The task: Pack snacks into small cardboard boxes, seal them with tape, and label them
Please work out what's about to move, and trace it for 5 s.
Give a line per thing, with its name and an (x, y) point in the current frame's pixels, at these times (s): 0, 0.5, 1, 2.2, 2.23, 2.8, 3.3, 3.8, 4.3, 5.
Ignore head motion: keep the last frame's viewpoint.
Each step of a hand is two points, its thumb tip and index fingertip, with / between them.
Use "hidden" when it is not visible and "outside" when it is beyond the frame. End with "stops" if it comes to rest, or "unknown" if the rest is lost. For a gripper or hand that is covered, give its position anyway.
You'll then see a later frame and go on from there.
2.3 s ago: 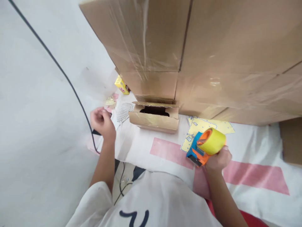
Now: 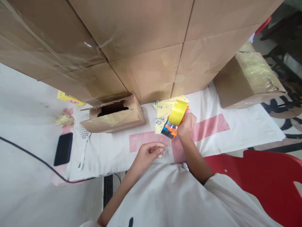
orange and blue tape dispenser with yellow roll: (175, 119) (165, 128) (192, 118) (196, 115) stops
strip of clear tape: (164, 141) (156, 149) (144, 144) (101, 118) (101, 118) (98, 115) (98, 117) (101, 117) (101, 116) (103, 113)
left hand: (165, 148)/(165, 147) (160, 150)/(161, 151) (142, 144)/(145, 141) (94, 125)/(85, 119) (92, 123)/(79, 115) (93, 115)/(95, 113) (92, 115)/(95, 111) (97, 118)/(96, 109) (92, 121)/(95, 114) (99, 121)/(100, 110)
right hand: (188, 108)/(184, 121) (177, 111)/(172, 117) (208, 107)/(195, 109) (107, 113)/(115, 119) (103, 112)/(111, 117) (84, 111)/(92, 114) (94, 112)/(98, 115) (95, 113)/(101, 113) (98, 108)/(98, 107) (125, 123)/(125, 94)

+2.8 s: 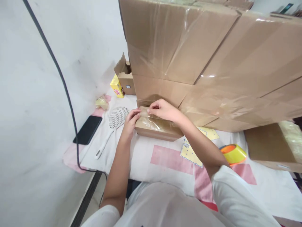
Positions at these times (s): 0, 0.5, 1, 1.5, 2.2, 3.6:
small cardboard box: (158, 124) (157, 124) (158, 125) (159, 125) (160, 122) outside
left hand: (140, 115)/(141, 113) (139, 114)/(141, 111) (141, 119)/(142, 110) (139, 120)/(143, 115) (144, 122)/(148, 113) (164, 135)/(168, 129)
right hand: (147, 111)/(151, 116) (146, 114)/(148, 118) (144, 114)/(148, 116) (148, 111)/(148, 110) (168, 135)/(178, 110) (296, 219)/outside

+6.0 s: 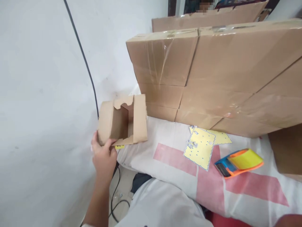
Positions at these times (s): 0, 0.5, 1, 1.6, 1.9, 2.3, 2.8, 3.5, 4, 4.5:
small cardboard box: (124, 120) (162, 172) (157, 149) (163, 146) (162, 144) (162, 145) (161, 143) (161, 142) (162, 142) (163, 149)
yellow snack carton: (118, 147) (124, 140) (134, 128) (170, 144) (165, 142) (163, 142) (160, 138) (164, 137) stops
left hand: (111, 145)/(117, 142) (123, 155)/(135, 160) (109, 143)/(110, 133) (158, 149)/(170, 146) (153, 145)/(157, 136) (154, 149)/(158, 138) (143, 143)/(150, 137) (155, 143)/(159, 134) (150, 133)/(150, 123) (137, 143)/(146, 140)

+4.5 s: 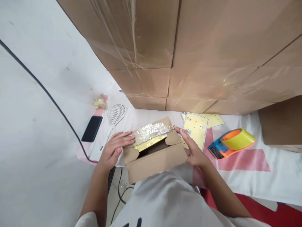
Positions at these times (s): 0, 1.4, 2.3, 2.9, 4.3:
orange and blue tape dispenser with yellow roll: (232, 143) (229, 144) (210, 133) (221, 134) hidden
small cardboard box: (154, 149) (145, 126) stops
strip of clear tape: hidden hidden hidden (202, 152) (202, 166)
left hand: (122, 149)/(134, 142) (145, 138)/(152, 132) (198, 143)/(199, 145) (201, 157)/(201, 162) (194, 178)/(196, 181)
right hand: (177, 150)/(180, 129) (240, 137)/(231, 136) (228, 133)/(203, 132) (245, 129)/(233, 131) unknown

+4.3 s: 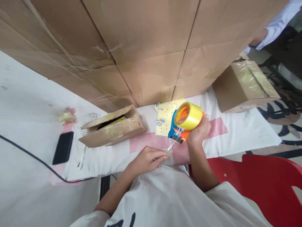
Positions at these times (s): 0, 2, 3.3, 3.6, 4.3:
orange and blue tape dispenser with yellow roll: hidden (194, 126) (120, 137) stops
strip of clear tape: (172, 145) (160, 146) (139, 157) (122, 147) (91, 129)
left hand: (166, 158)/(169, 160) (166, 140)/(169, 143) (137, 157)/(145, 151) (108, 161)/(114, 158) (91, 131)/(94, 125)

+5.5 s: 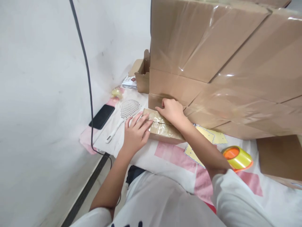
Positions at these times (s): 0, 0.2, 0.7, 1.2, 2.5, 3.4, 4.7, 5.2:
small cardboard box: (163, 127) (165, 125) (161, 124) (163, 124) (156, 125) (155, 124) hidden hidden
small sticker label: hidden hidden hidden (189, 143) (182, 138) (178, 136) (177, 136) (177, 133)
left hand: (147, 128)/(153, 120) (148, 126)/(152, 117) (147, 126)/(152, 116) (147, 127)/(153, 117) (142, 117)/(139, 107) (142, 118)/(140, 108) unknown
right hand: (156, 108)/(162, 108) (167, 109)/(170, 110) (215, 146)/(212, 146) (195, 143)/(188, 142) (183, 138)/(181, 138) (179, 142)/(176, 138) (177, 144)/(177, 132) (175, 142)/(175, 129)

